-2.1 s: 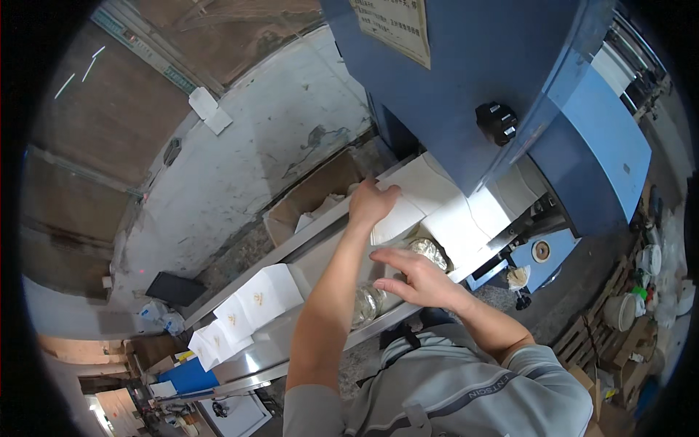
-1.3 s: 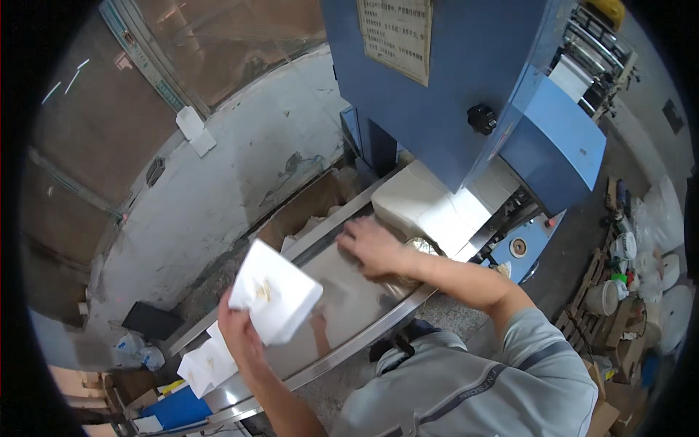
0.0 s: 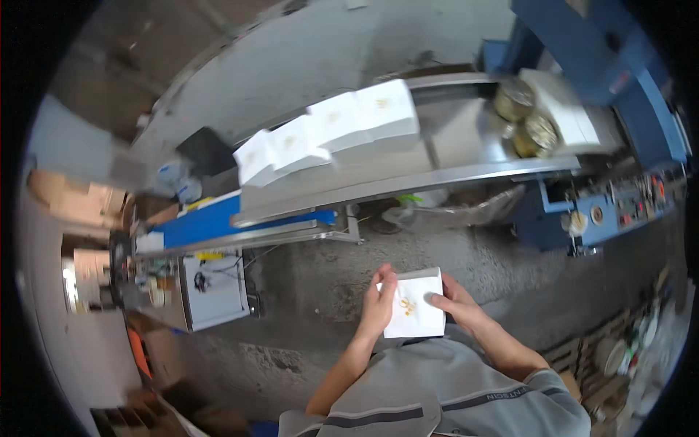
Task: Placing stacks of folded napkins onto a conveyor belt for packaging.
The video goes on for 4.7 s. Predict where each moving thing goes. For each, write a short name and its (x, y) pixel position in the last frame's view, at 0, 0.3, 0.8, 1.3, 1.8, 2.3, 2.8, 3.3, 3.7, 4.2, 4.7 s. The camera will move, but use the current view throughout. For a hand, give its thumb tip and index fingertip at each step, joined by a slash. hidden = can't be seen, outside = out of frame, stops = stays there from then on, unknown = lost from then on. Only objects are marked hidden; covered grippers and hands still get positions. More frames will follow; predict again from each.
white napkin stack with gold logo: (413, 305) (346, 313) (212, 319) (150, 266) (144, 234) (162, 239) stops
white napkin stack with gold logo: (256, 160) (256, 160) (256, 160) (256, 160) (256, 160) (256, 160) (256, 160) (256, 160) (256, 160) (259, 160) (209, 202)
white napkin stack with gold logo: (297, 145) (297, 145) (297, 145) (297, 145) (297, 145) (297, 145) (297, 145) (297, 145) (297, 145) (332, 164) (269, 169)
white napkin stack with gold logo: (339, 122) (339, 122) (339, 122) (339, 122) (339, 122) (339, 122) (339, 122) (339, 122) (339, 122) (378, 138) (311, 142)
white napkin stack with gold logo: (387, 109) (387, 109) (387, 109) (387, 109) (387, 109) (387, 109) (387, 109) (387, 109) (387, 109) (385, 111) (354, 119)
left hand: (394, 275)/(392, 268) (340, 294)/(327, 281) (234, 320)/(231, 302) (187, 306)/(186, 306) (228, 336)/(239, 345) (221, 325)/(229, 331) (219, 322)/(226, 324) (192, 258)/(195, 263) (225, 193)/(240, 194) (246, 170)/(263, 172) (206, 205)/(219, 198)
right hand: (434, 299)/(427, 277) (373, 292)/(376, 279) (231, 297)/(241, 279) (166, 250)/(171, 240) (155, 229)/(162, 225) (170, 235)/(182, 230) (174, 226)/(180, 225) (197, 214)/(206, 206) (383, 112)/(406, 111) (403, 104)/(412, 114) (229, 158)/(234, 139)

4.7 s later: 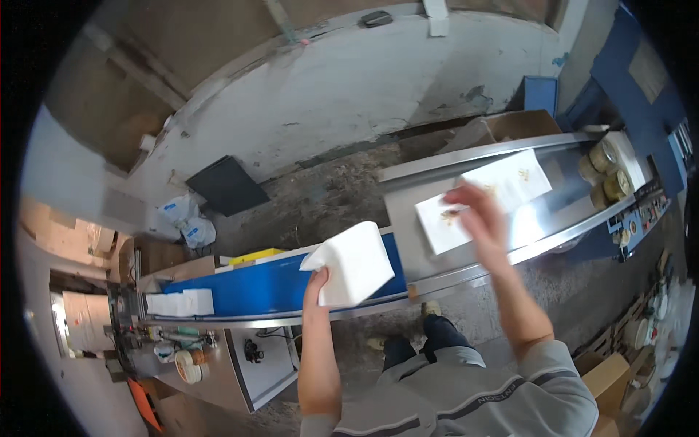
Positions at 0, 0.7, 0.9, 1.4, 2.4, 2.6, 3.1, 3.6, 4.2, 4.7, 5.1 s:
white napkin stack with gold logo: (352, 265) (243, 361) (235, 351) (218, 315) (226, 301) (226, 300) (225, 301) (225, 301) (232, 300) (234, 296) (228, 293)
left hand: (326, 268)/(335, 254) (241, 363)/(233, 330) (236, 355)/(238, 334) (216, 314)/(207, 302) (221, 291)/(224, 286) (216, 293)/(210, 290) (214, 325)/(213, 321) (246, 342)/(248, 338) (211, 305)/(224, 310) (213, 303)/(222, 295) (201, 300)/(207, 305)
right hand: (465, 213)/(462, 186) (268, 313)/(269, 324) (237, 331)/(248, 320) (227, 310)/(227, 285) (227, 298)/(243, 286) (231, 298)/(248, 283) (186, 286)/(202, 286) (199, 300)/(204, 294) (205, 281)/(222, 283) (213, 293)/(226, 281) (221, 285)/(232, 273)

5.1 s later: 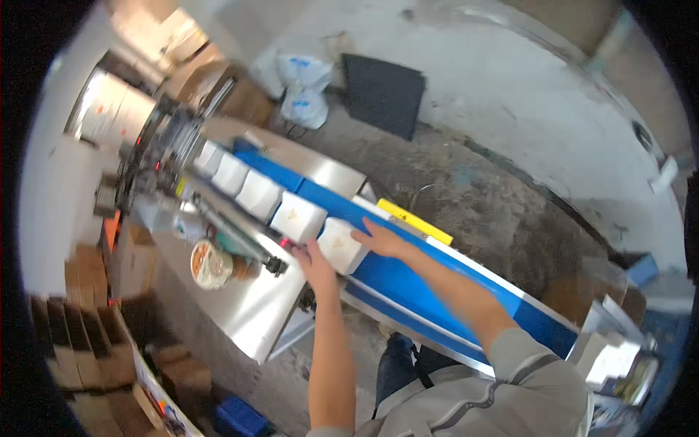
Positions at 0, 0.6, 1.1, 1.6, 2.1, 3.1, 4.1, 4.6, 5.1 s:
white napkin stack with gold logo: (343, 245) (325, 242) stops
white napkin stack with gold logo: (595, 358) (595, 358) (595, 358) (583, 345) (552, 349) (382, 281) (378, 273) (377, 272) (372, 266)
white napkin stack with gold logo: (614, 358) (614, 358) (614, 358) (594, 330) (599, 340) stops
white napkin stack with gold logo: (629, 357) (629, 357) (629, 357) (623, 346) stops
left hand: (311, 243)/(304, 244) (470, 356)/(469, 353) (571, 339)/(557, 326) (573, 335)/(567, 328) (532, 341)/(534, 323) (389, 273)/(385, 264) (349, 262)/(358, 265) (346, 262)/(357, 264) (401, 358)/(404, 357)
right hand: (352, 236)/(365, 222) (549, 352)/(548, 337) (640, 354)/(639, 349) (628, 348)/(623, 338) (596, 348)/(584, 335) (396, 277)/(401, 264) (374, 249)/(387, 233) (365, 252)/(376, 243) (442, 266)/(440, 258)

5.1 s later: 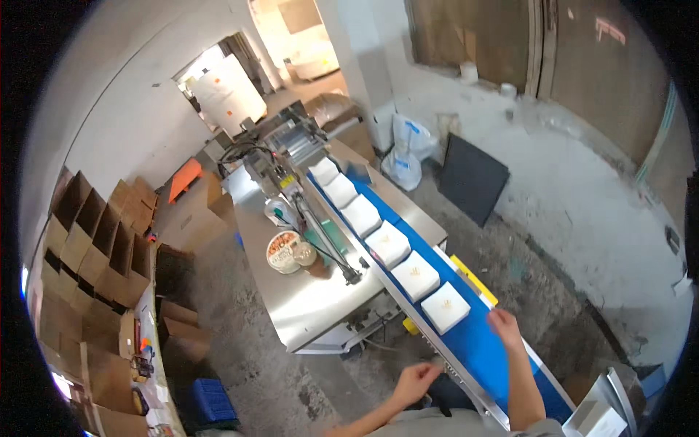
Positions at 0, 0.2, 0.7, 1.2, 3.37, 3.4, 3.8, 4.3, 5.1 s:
white napkin stack with gold logo: (593, 422) (593, 422) (593, 422) (591, 417) (486, 357) (487, 349) (468, 337) (462, 345) (483, 335)
white napkin stack with gold logo: (614, 426) (614, 426) (614, 426) (607, 432) (594, 422) stops
left hand: (442, 368)/(441, 373) (459, 395)/(457, 397) (529, 400)/(523, 392) (596, 414)/(591, 396) (453, 370)/(452, 355) (443, 366)/(440, 352) (436, 344)/(434, 337) (485, 327)/(471, 320) (493, 326)/(476, 316)
right hand: (495, 315)/(494, 312) (512, 346)/(510, 342) (568, 418)/(572, 402) (606, 436)/(608, 430) (502, 361)/(511, 339) (504, 351)/(513, 332) (486, 335)/(492, 330) (483, 339)/(491, 342) (505, 333)/(498, 333)

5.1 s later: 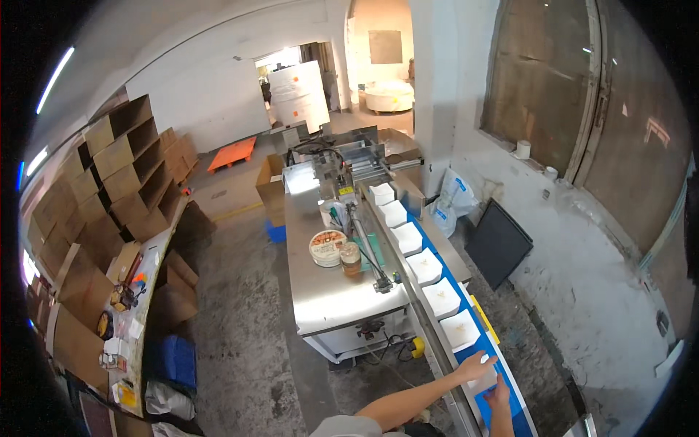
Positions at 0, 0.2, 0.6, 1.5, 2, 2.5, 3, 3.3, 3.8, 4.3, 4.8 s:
white napkin stack with gold logo: outside outside outside outside (502, 417) (500, 408) (491, 407) (502, 409) (502, 409) (502, 409) (488, 412)
left hand: (499, 359)/(483, 352) (507, 371)/(496, 362) (548, 419)/(541, 417) outside (508, 411)/(508, 406) (505, 405)/(504, 403) (493, 405)/(487, 397) (481, 348)/(471, 351) (492, 353)/(476, 360) (502, 353)/(494, 342) (499, 397)/(487, 397)
right hand: (502, 375)/(495, 376) (513, 390)/(511, 390) outside/(560, 434) outside (539, 420)/(521, 415) (513, 411)/(509, 407) (498, 412)/(495, 414) (499, 404)/(504, 403) (489, 365)/(483, 380) (502, 386)/(506, 388) (508, 406)/(491, 418)

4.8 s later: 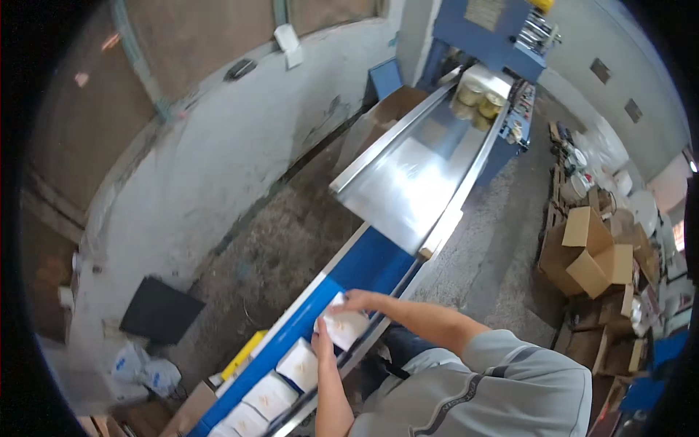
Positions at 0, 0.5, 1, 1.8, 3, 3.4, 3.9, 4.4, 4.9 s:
yellow tape-wrapped cylindrical weight: (490, 106) (490, 106) (490, 106) (490, 106) (490, 106) (490, 106) (489, 107) (515, 94) (529, 120)
left hand: (323, 318)/(326, 322) (318, 310)/(329, 319) (326, 333)/(320, 336) (439, 333)/(451, 316) (495, 147)/(490, 151) (480, 107)/(472, 114) (462, 93)/(449, 105) (489, 105)/(482, 110) (502, 97)/(484, 95)
right hand: (331, 309)/(349, 309) (334, 315)/(346, 316) (351, 291)/(351, 287) (459, 338)/(449, 334) (528, 181)/(518, 177) (525, 140)/(519, 135) (501, 115)/(492, 98) (527, 98)/(516, 80) (539, 111)/(528, 112)

